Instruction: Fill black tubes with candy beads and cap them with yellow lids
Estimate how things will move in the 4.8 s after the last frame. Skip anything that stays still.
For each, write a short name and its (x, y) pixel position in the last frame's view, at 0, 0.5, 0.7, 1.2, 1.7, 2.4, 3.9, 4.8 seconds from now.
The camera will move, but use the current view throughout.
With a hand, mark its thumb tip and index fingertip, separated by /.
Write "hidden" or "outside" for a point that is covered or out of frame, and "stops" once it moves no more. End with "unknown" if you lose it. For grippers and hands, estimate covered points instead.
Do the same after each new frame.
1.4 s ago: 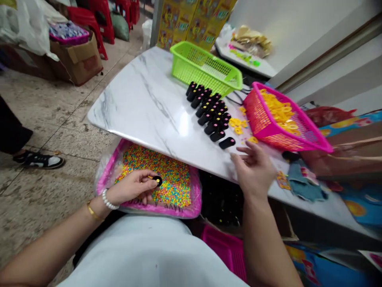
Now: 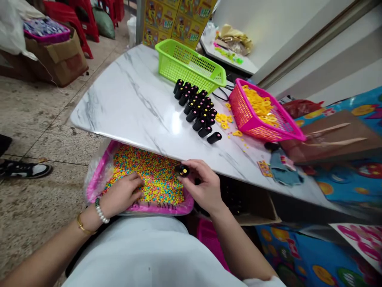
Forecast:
black tube with yellow dot: (182, 170) (154, 185) (158, 183) (165, 187) (165, 182) (171, 165) (185, 109) (185, 109)
left hand: (141, 191)/(143, 190) (140, 192)/(142, 193) (139, 191)/(141, 191) (153, 191)/(155, 182) (158, 186)/(158, 173) (176, 175)/(181, 164) (213, 206)/(217, 201) unknown
right hand: (183, 176)/(182, 166) (157, 190)/(150, 185) (159, 189)/(153, 181) (165, 189)/(162, 181) (166, 191)/(161, 187) (171, 175)/(177, 164) (227, 177)/(220, 179) (215, 184)/(211, 195)

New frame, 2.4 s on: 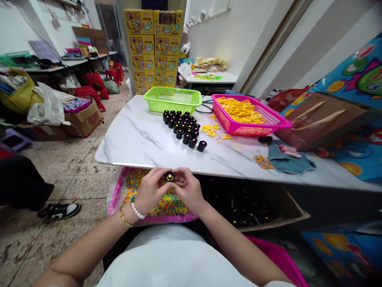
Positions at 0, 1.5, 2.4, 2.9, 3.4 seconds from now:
black tube with yellow dot: (169, 176) (176, 131) stops
left hand: (172, 183)/(173, 172) (213, 206)/(216, 201) unknown
right hand: (169, 183)/(173, 174) (226, 179)/(223, 182) (228, 191)/(230, 205) (226, 190)/(218, 203) (224, 190)/(217, 199)

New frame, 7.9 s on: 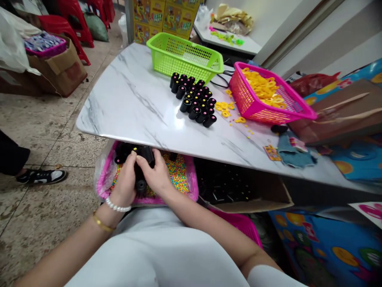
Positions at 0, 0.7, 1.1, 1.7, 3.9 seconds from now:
bunch of black tubes: (142, 163) (129, 158) stops
black tube with yellow dot: hidden hidden (180, 163) (176, 171) (184, 121)
left hand: (136, 151)/(145, 149) (129, 165)/(135, 158) (127, 171)/(136, 162) (164, 178)/(168, 176) unknown
right hand: (137, 157)/(145, 150) (170, 156)/(173, 150) (180, 165)/(173, 157) (177, 175)/(171, 167) (183, 125)/(187, 127)

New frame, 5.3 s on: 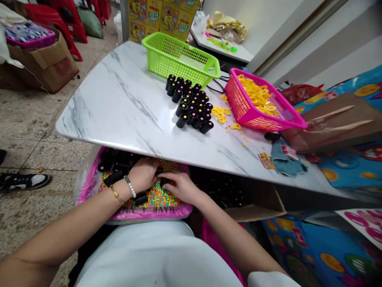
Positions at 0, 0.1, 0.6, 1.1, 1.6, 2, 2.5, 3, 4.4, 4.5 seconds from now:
black tube with yellow dot: (158, 171) (156, 171) (153, 175) (157, 178) (162, 181) (158, 180) (153, 187) (156, 122) (176, 112) (176, 112)
black tube with yellow dot: (165, 183) (165, 180) (165, 177) (166, 175) (177, 179) (171, 178) (171, 185) (197, 134) (191, 125) (191, 125)
left hand: (156, 174)/(158, 165) (158, 174)/(160, 161) (150, 178)/(157, 171) (156, 177)/(155, 180) (159, 187)/(163, 177) (156, 187)/(160, 177) (153, 196)/(158, 183) (159, 132)/(157, 122) (150, 177)/(150, 177) (150, 176)/(152, 175)
right hand: (167, 186)/(157, 177) (165, 183)/(160, 171) (166, 179)/(159, 175) (170, 180)/(163, 171) (176, 185)/(173, 175) (172, 181)/(166, 175) (170, 190)/(167, 180) (194, 142)/(196, 133) (166, 181)/(159, 175) (164, 183)/(156, 176)

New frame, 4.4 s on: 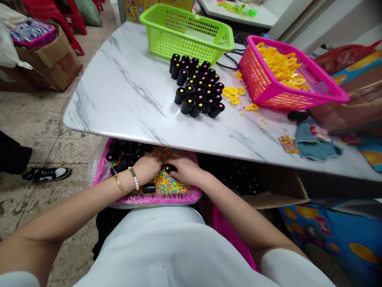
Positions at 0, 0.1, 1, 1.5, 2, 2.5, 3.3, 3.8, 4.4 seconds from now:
black tube with pink dot: hidden hidden (163, 170) (161, 173) (156, 87) hidden hidden hidden hidden
black tube with yellow dot: (170, 168) (170, 168) (178, 170) (189, 170) (237, 111) (224, 105) stops
black tube with colored dot: hidden hidden hidden hidden hidden hidden (148, 170) (155, 175) (161, 176)
black tube with yellow dot: hidden hidden hidden hidden hidden hidden (167, 172) (166, 174) (174, 175)
left hand: (157, 166)/(158, 167) (158, 166)/(160, 165) (162, 175)/(167, 168) (158, 174)/(162, 163) (160, 94)/(157, 88) (150, 131)/(155, 126) (144, 171)/(155, 167) (154, 176)/(156, 173) (160, 180)/(166, 171)
right hand: (174, 170)/(166, 164) (172, 172)/(164, 165) (177, 178)/(171, 167) (188, 173)/(182, 161) (231, 116)/(232, 118) (226, 138)/(223, 131) (171, 171)/(164, 169) (171, 177)/(163, 173) (174, 181)/(169, 171)

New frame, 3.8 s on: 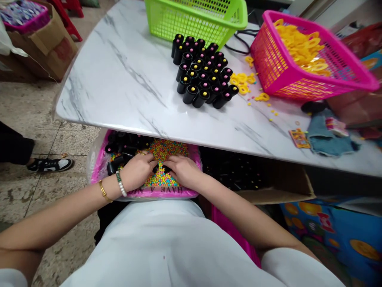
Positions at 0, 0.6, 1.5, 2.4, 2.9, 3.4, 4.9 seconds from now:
black tube with colored dot: (155, 168) (160, 170) (175, 75) hidden hidden hidden hidden
black tube with yellow dot: (167, 168) (174, 170) (235, 82) hidden hidden hidden hidden
black tube with yellow dot: hidden hidden hidden (142, 165) (152, 172) hidden (171, 85)
black tube with yellow dot: hidden hidden hidden (144, 146) (148, 144) hidden (237, 91)
left hand: (153, 170)/(156, 166) (159, 175)/(166, 165) (174, 81)/(173, 77) (147, 171)/(145, 162) (150, 172)/(157, 166) (152, 168)/(154, 169) (164, 105)/(162, 98)
right hand: (171, 171)/(164, 167) (174, 176)/(169, 165) (237, 87)/(235, 81) (146, 150)/(144, 146) (149, 150)/(143, 145) (175, 169)/(168, 167) (242, 105)/(244, 97)

